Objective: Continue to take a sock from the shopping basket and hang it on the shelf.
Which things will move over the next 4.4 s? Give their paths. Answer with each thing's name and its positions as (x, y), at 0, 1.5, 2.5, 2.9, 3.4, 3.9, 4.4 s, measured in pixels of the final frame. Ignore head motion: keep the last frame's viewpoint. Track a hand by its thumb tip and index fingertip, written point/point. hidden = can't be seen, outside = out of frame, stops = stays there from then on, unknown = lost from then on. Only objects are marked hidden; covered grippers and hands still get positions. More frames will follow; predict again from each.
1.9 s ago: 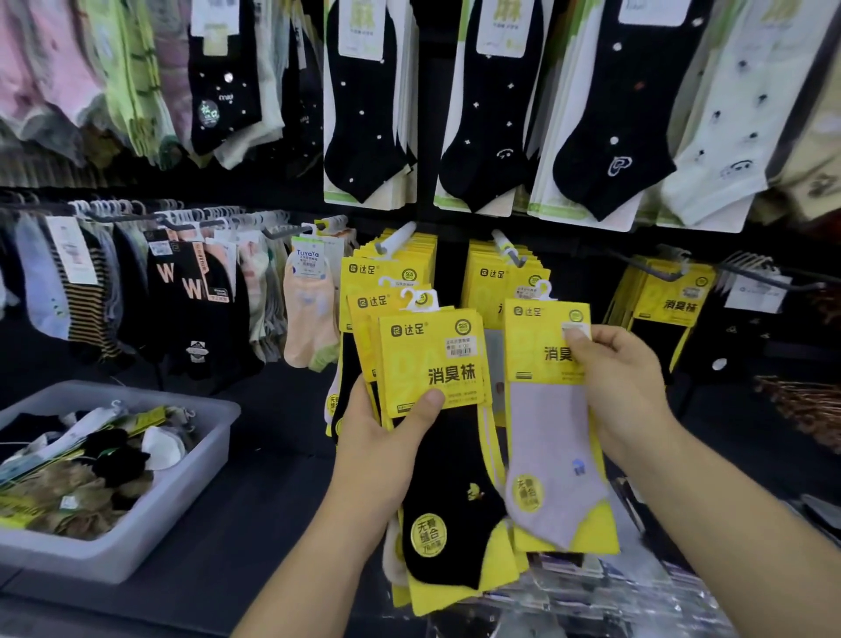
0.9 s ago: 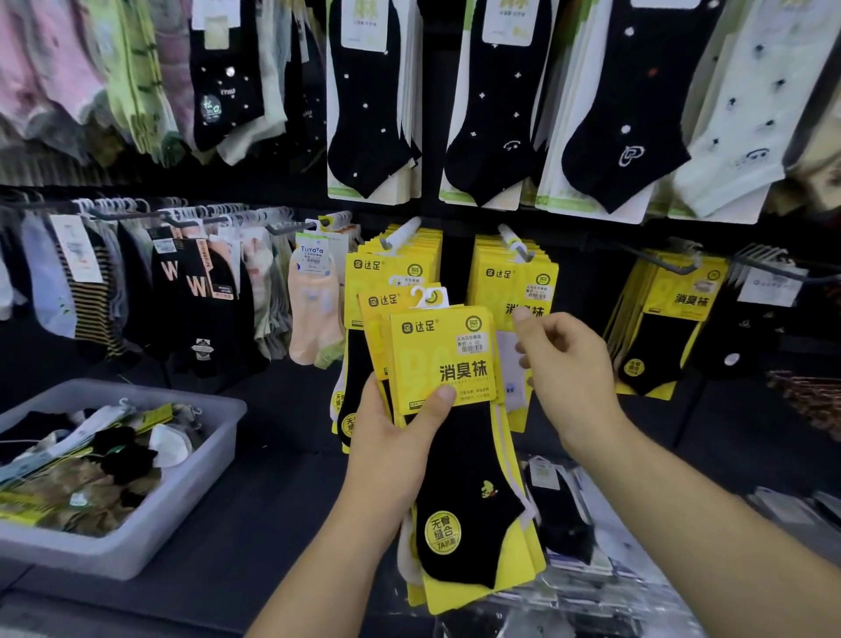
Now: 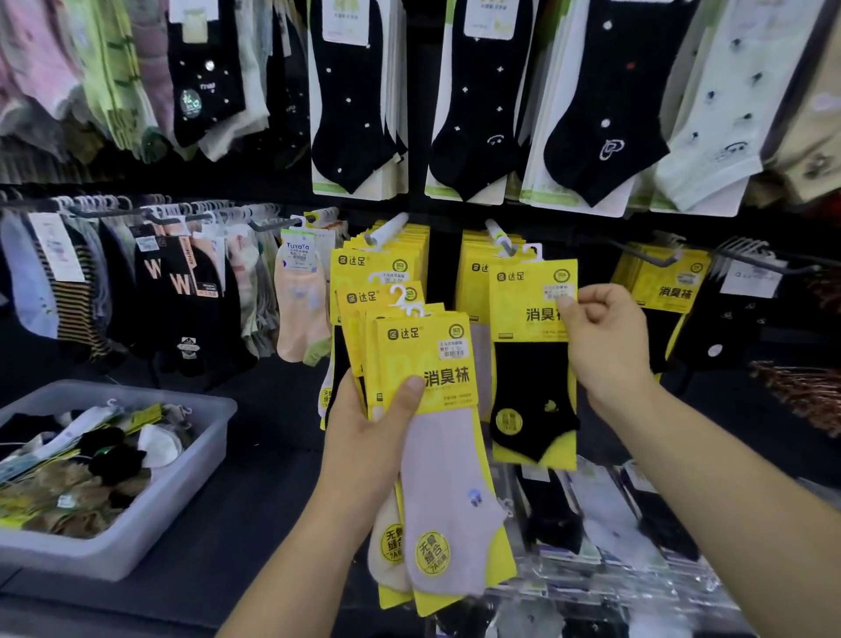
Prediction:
stack of yellow sock packs: (434, 454) (425, 447) (426, 445) (414, 433) (417, 425) (415, 436) (415, 443)
black sock pack: (534, 364) (481, 336) hidden hidden hidden hidden hidden
lavender sock pack: (444, 460) (549, 365) (499, 306) (499, 306) (499, 306) hidden hidden
cream sock pack: hidden (429, 453) (442, 458) (475, 468) (474, 464) (511, 369) (490, 340)
left hand: (421, 377)/(413, 357) (424, 380)/(409, 360) (443, 388)/(422, 359) (435, 393)/(420, 367) (438, 399)/(423, 370) (417, 388)/(408, 363) (417, 389)/(408, 365)
right hand: (563, 294)/(572, 297) (576, 288)/(565, 297) (461, 342)/(472, 362) (496, 331)/(497, 325) (483, 332)/(486, 335) (526, 240)/(518, 243) (504, 262)/(510, 239)

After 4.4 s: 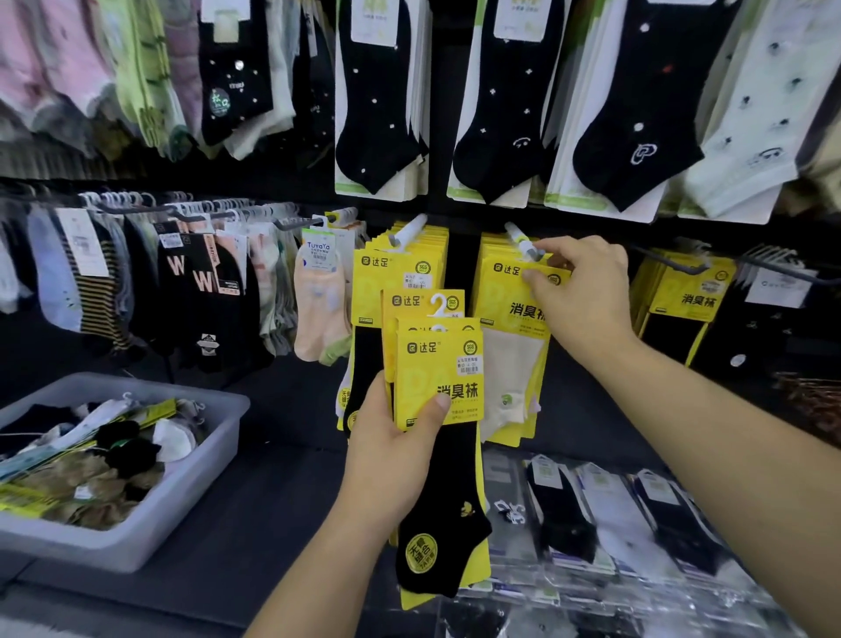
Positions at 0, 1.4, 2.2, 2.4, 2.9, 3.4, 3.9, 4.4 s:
stack of yellow sock packs: (436, 447) (457, 455) (443, 446) (438, 444) (447, 448) (435, 421) (445, 421) (491, 441)
cream sock pack: (513, 345) (524, 298) hidden hidden hidden hidden hidden hidden
black sock pack with banana motif: (440, 463) (542, 477) (533, 381) (519, 355) (515, 347) (530, 286) hidden hidden
grey sock pack: hidden (466, 482) (448, 462) (443, 459) (453, 461) (514, 432) (542, 368) (525, 295)
left hand: (439, 393)/(430, 368) (487, 407)/(465, 375) (452, 404)/(438, 376) (449, 401)/(434, 375) (458, 404)/(441, 375) (450, 384)/(454, 367) (443, 388)/(454, 369) (478, 411)/(486, 382)
right hand: (528, 266)/(534, 242) (519, 347)/(526, 338) (548, 250)/(543, 249) (546, 237)/(543, 235) (552, 267)/(560, 257) (522, 333)/(516, 339) (564, 287)/(560, 295) (565, 312)/(559, 332)

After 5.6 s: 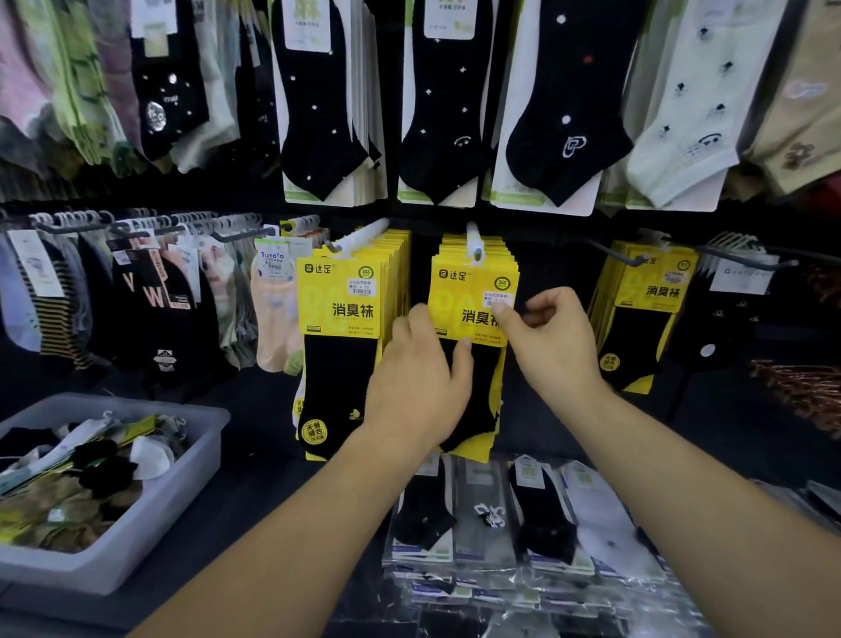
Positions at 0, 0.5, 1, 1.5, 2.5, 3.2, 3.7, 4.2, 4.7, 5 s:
left hand: (465, 334)/(432, 311) (458, 346)/(447, 330) (462, 273)/(445, 266) (461, 279)/(460, 272) outside outside outside outside outside outside
right hand: (495, 299)/(522, 303) (474, 346)/(475, 326) (483, 294)/(490, 281) (482, 293)/(486, 278) outside outside outside outside outside outside

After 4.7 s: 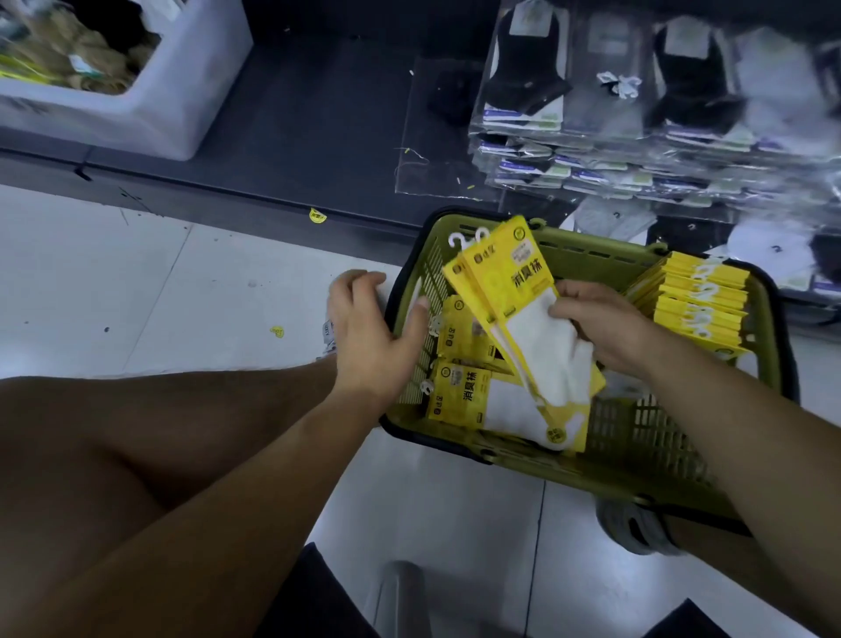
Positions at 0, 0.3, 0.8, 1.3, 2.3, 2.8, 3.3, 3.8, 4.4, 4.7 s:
bunch of white sock packs: (528, 329) (431, 311) (388, 324) (393, 321) hidden hidden hidden hidden hidden hidden
bunch of black no-show sock packs: (473, 335) (473, 335) (505, 344) (516, 281) (386, 334) (387, 334) (406, 329) hidden hidden hidden
white sock packs with butterfly motif: (499, 408) (499, 408) (499, 408) (499, 408) (502, 406) (526, 382) (488, 310) (413, 328) stops
left hand: (424, 299)/(390, 281) (426, 293)/(434, 279) (384, 299)/(378, 286) (381, 293)/(389, 275) (388, 310)/(393, 289) (387, 309)/(392, 288) (402, 267)/(405, 261) (405, 287)/(398, 274) stops
right hand: (548, 315)/(536, 314) (479, 292)/(473, 298) (508, 335)/(514, 313) (522, 272)/(521, 256) (500, 391)/(502, 366) (521, 362)/(523, 361) (500, 272)/(484, 268) (510, 316)/(512, 311) (502, 336)/(512, 307) (502, 337)/(512, 321)

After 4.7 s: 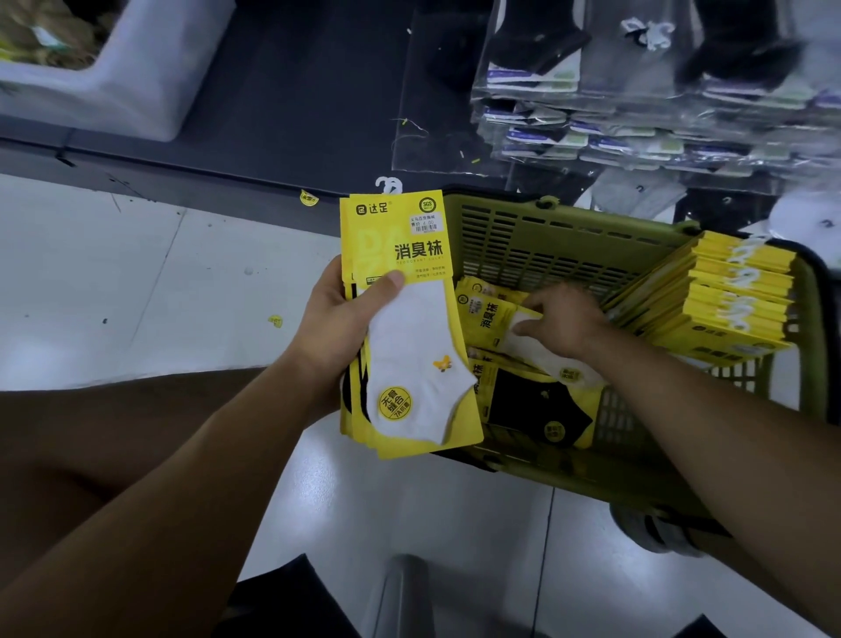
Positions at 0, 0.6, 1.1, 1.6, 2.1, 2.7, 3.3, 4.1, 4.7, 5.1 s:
cream sock pack: (528, 335) (550, 244) (404, 332) (414, 303) (406, 304) (427, 377) hidden hidden hidden hidden
black sock pack with banana motif: (536, 405) (536, 405) (536, 405) (512, 400) (522, 395) (567, 257) (533, 236) hidden hidden hidden
left hand: (398, 279)/(391, 264) (399, 259)/(386, 252) (407, 272)/(401, 250) (395, 273)/(391, 255) (392, 273)/(387, 255) (423, 264)/(409, 254) (474, 144)/(424, 113) unknown
right hand: (510, 326)/(521, 309) (548, 184)/(537, 178) (460, 255)/(459, 284) (502, 386)/(504, 355) (498, 376)/(503, 359) (567, 194)/(540, 192) (568, 68)/(549, 100) unknown

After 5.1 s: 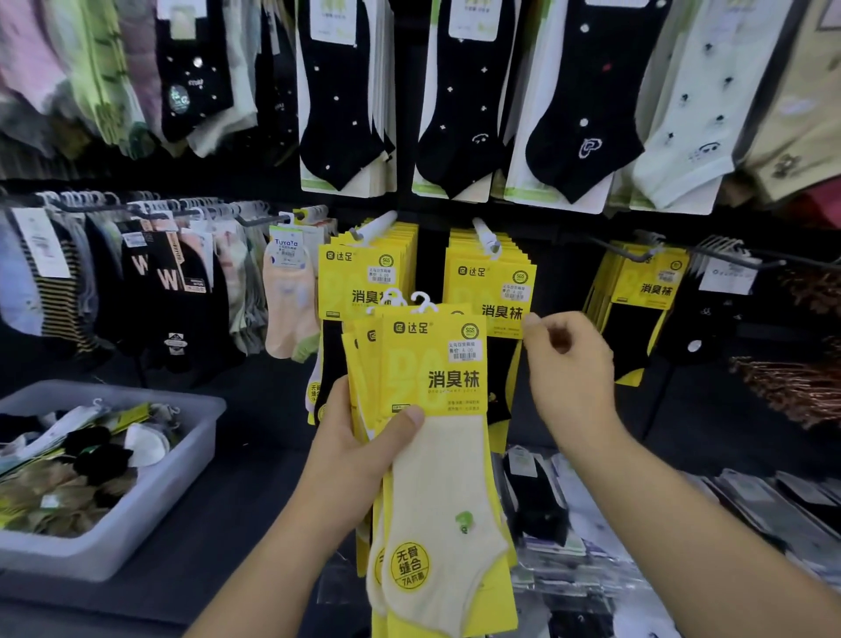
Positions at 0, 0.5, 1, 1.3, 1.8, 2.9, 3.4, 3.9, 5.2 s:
cream sock pack: hidden hidden hidden hidden hidden (568, 474) (556, 471) (560, 474) (636, 414)
cream sock pack: (444, 474) (484, 454) (514, 376) (519, 379) (512, 295) stops
cream sock pack: hidden (404, 469) (422, 467) (411, 465) (428, 472) (654, 427) (670, 393) (683, 393) (681, 259)
left hand: (418, 414)/(391, 372) (420, 402)/(388, 360) (408, 394)/(376, 363) (395, 399)/(368, 364) (417, 403)/(386, 364) (532, 410)/(496, 373) (520, 407)/(484, 370) (523, 408)/(491, 373) (534, 409)/(508, 373)
right hand: (526, 314)/(529, 338) (482, 340)/(477, 344) (523, 268)/(514, 295) (519, 275)/(515, 298) (526, 300)/(524, 334) (673, 312)/(663, 326) (682, 281)/(677, 302) (688, 278)/(687, 300) (672, 314)/(644, 335)

